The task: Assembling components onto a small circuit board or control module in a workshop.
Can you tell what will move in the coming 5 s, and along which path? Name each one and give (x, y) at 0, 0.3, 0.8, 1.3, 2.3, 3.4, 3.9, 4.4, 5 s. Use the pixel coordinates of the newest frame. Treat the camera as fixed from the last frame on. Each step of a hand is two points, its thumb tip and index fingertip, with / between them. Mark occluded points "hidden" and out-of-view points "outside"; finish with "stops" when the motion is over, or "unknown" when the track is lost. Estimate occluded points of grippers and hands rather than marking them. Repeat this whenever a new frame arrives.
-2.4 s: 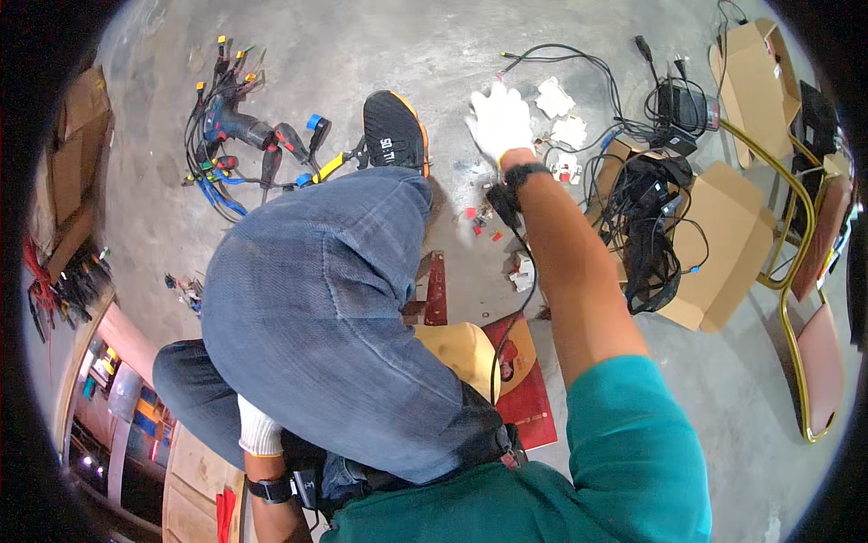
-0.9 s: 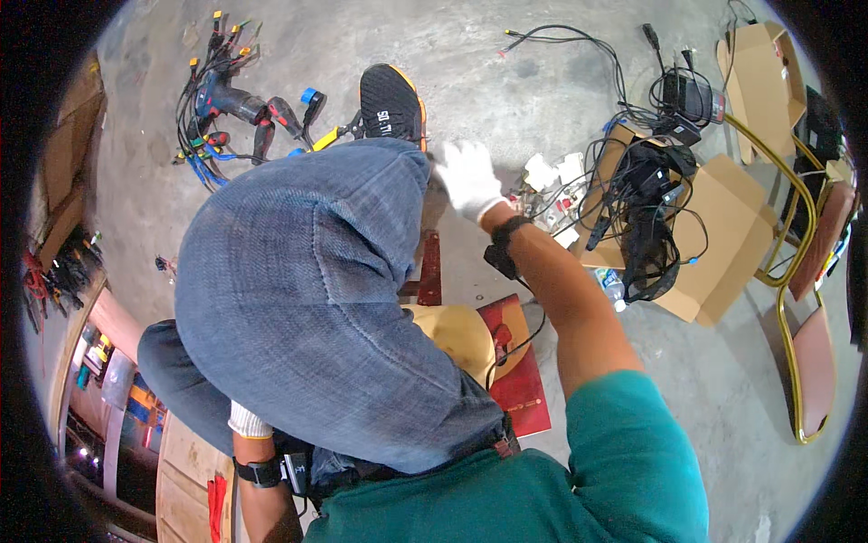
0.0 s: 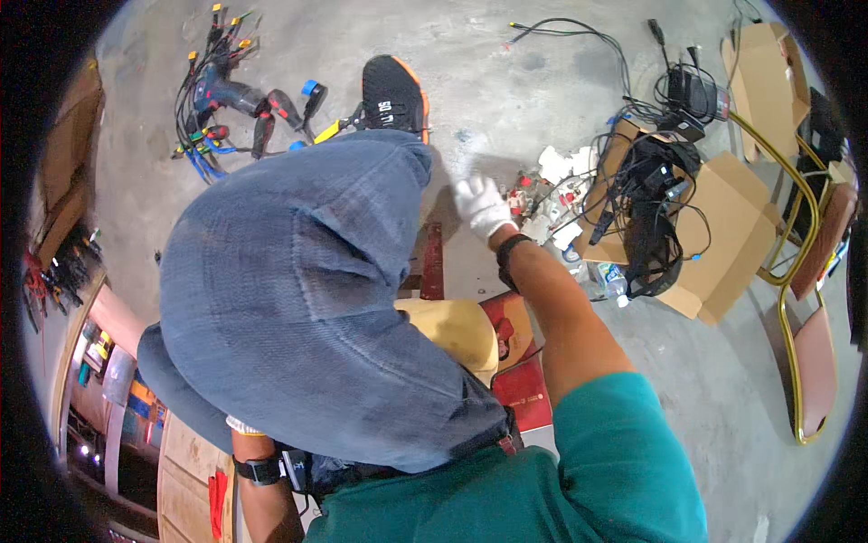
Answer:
pile of white scraps and small red bits: (553, 198) (543, 202) (532, 209) (541, 213) (541, 213) hidden hidden hidden hidden
left hand: (241, 394)/(247, 376) (246, 378)/(250, 359) (258, 359)/(252, 341) (262, 402)/(247, 386) (201, 349)/(202, 323) (193, 305)/(193, 285) (174, 308)/(174, 291) (179, 304)/(175, 289) (174, 293)/(180, 271)
right hand: (463, 210)/(462, 202) (508, 189)/(507, 171) (526, 178)/(533, 168) (578, 114)/(581, 98) (553, 313)/(556, 309) (310, 438)/(330, 352) (272, 313)/(281, 295) (282, 292)/(291, 278) (273, 197)/(285, 189)

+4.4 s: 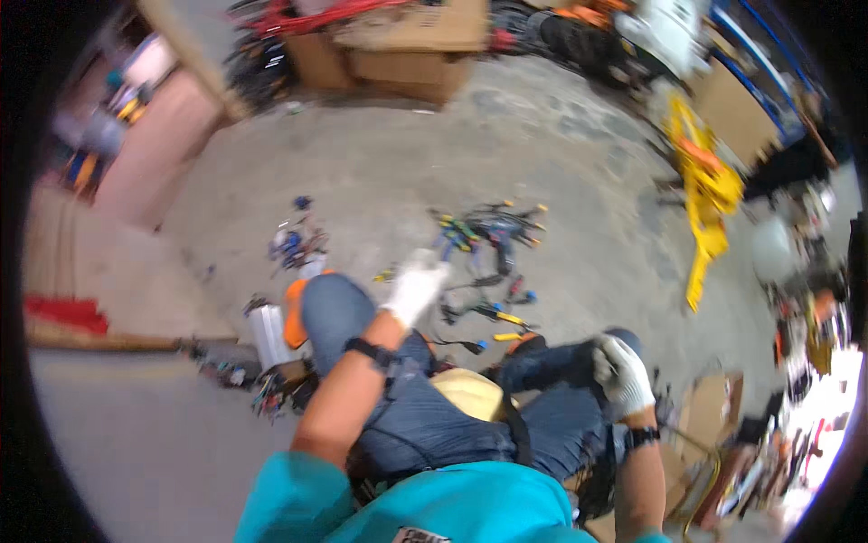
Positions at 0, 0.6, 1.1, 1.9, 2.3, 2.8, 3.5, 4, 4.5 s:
left hand: (445, 265)/(432, 254) (489, 269)/(475, 265) (475, 276)/(462, 265) (450, 278)/(446, 269) (459, 283)/(449, 274) (456, 280)/(448, 271) stops
right hand: (611, 340)/(601, 341) (611, 322)/(602, 323) (597, 325)/(585, 320) (594, 321)/(580, 312) stops

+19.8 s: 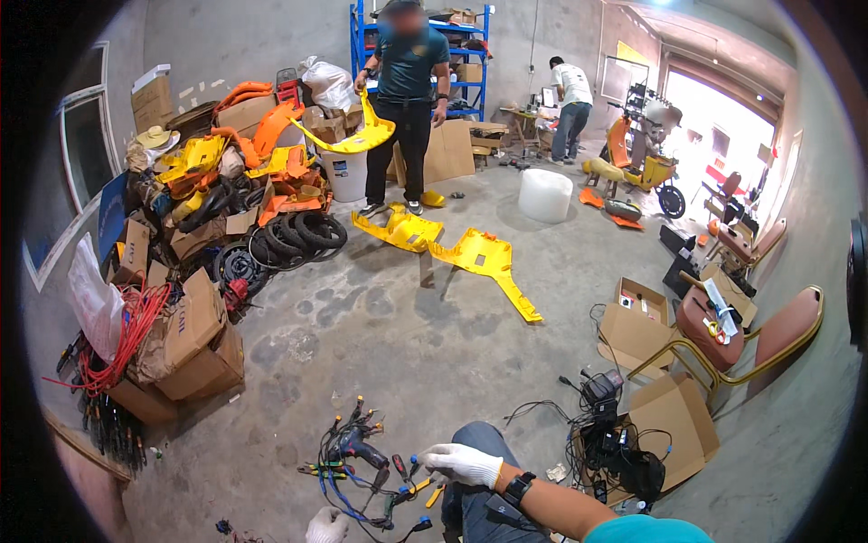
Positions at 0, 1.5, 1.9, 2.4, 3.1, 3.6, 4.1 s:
right hand: (426, 456)/(419, 462) (629, 504)/(612, 498) (335, 520)/(319, 487) (431, 524)/(397, 489) (487, 486)/(454, 440) (560, 442)/(533, 392) (568, 415)/(547, 351)

